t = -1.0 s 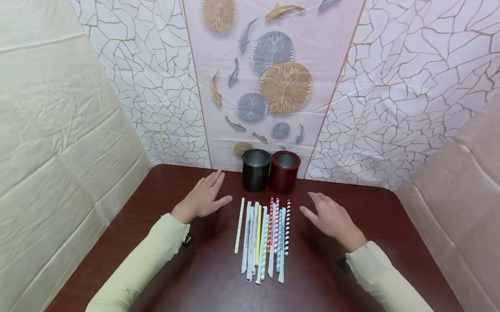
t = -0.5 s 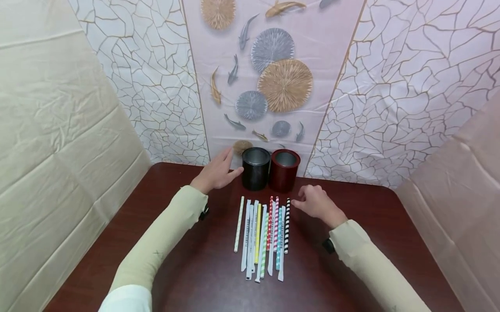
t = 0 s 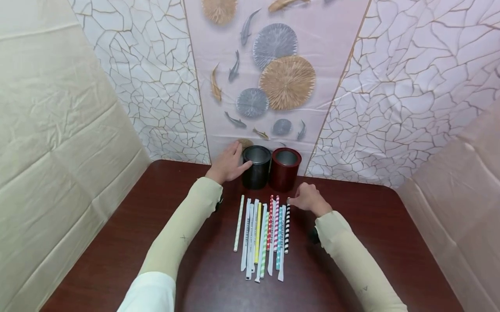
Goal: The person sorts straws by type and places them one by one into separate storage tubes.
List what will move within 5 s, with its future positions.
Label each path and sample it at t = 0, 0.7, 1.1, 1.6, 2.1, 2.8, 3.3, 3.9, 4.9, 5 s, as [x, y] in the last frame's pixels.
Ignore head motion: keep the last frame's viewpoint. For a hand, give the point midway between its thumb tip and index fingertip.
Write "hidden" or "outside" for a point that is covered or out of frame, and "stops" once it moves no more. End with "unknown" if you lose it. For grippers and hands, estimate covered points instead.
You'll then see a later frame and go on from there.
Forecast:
black and white striped straw: [287, 225] [287, 225] [287, 225] [290, 225] [292, 215] [298, 183] [292, 138] [280, 118] [264, 151] [264, 151]
right hand: [297, 204] [294, 204] [293, 204] [293, 201] [294, 193] [302, 159] [301, 113] [294, 107] [278, 133] [281, 131]

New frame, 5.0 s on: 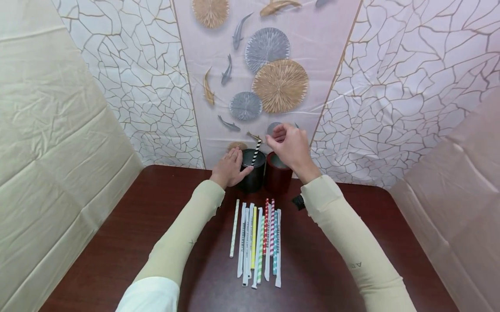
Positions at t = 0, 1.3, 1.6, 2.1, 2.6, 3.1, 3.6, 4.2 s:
right hand: [275, 134] [289, 189] [285, 204] [281, 218] [281, 220] [276, 215] [276, 214] [279, 212]

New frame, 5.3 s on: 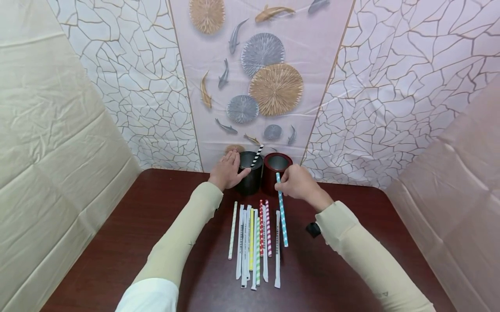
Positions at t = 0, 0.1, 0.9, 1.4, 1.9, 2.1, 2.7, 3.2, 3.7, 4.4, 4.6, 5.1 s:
blue patterned straw: [282, 210] [283, 206] [279, 165] [269, 141] [261, 130] [261, 134] [256, 148] [241, 156] stops
right hand: [284, 189] [284, 184] [287, 145] [279, 124] [272, 117] [272, 122] [266, 139] [273, 137] [285, 138] [289, 164] [286, 175] [278, 194]

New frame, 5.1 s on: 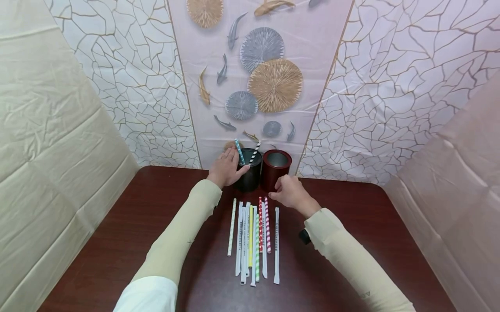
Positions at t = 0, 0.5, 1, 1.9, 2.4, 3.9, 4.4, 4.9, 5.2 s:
pink and white striped straw: [267, 224] [267, 224] [267, 226] [269, 225] [270, 224] [276, 193] [272, 176] [264, 152] [260, 136]
right hand: [278, 192] [273, 202] [273, 209] [273, 207] [274, 206] [276, 175] [274, 158] [270, 137] [268, 123]

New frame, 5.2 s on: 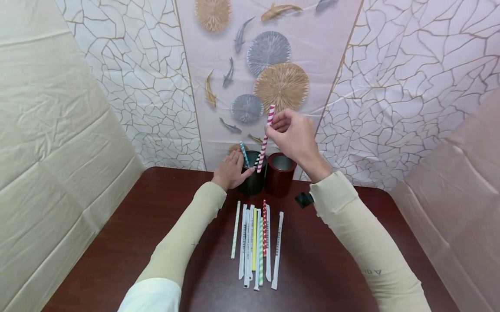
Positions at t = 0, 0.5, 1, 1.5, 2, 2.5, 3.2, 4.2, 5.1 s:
pink and white striped straw: [266, 139] [262, 127] [261, 136] [258, 155] [251, 164] stops
right hand: [273, 126] [271, 117] [270, 128] [265, 137] [271, 136] [276, 148] [277, 175] [269, 205] [269, 210]

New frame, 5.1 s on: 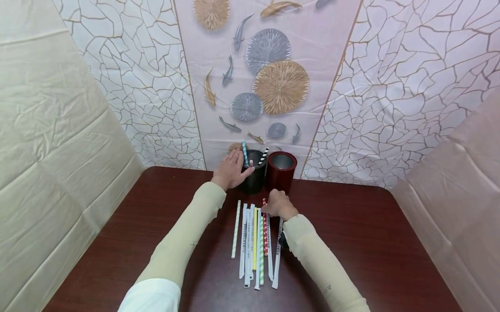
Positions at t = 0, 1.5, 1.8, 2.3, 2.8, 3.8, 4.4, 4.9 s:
red straw with white dots: [265, 226] [274, 223] [279, 218] [284, 205] [288, 188] [281, 145] [270, 136] [262, 141]
right hand: [270, 209] [274, 202] [279, 197] [282, 187] [288, 170] [287, 126] [278, 125] [269, 134]

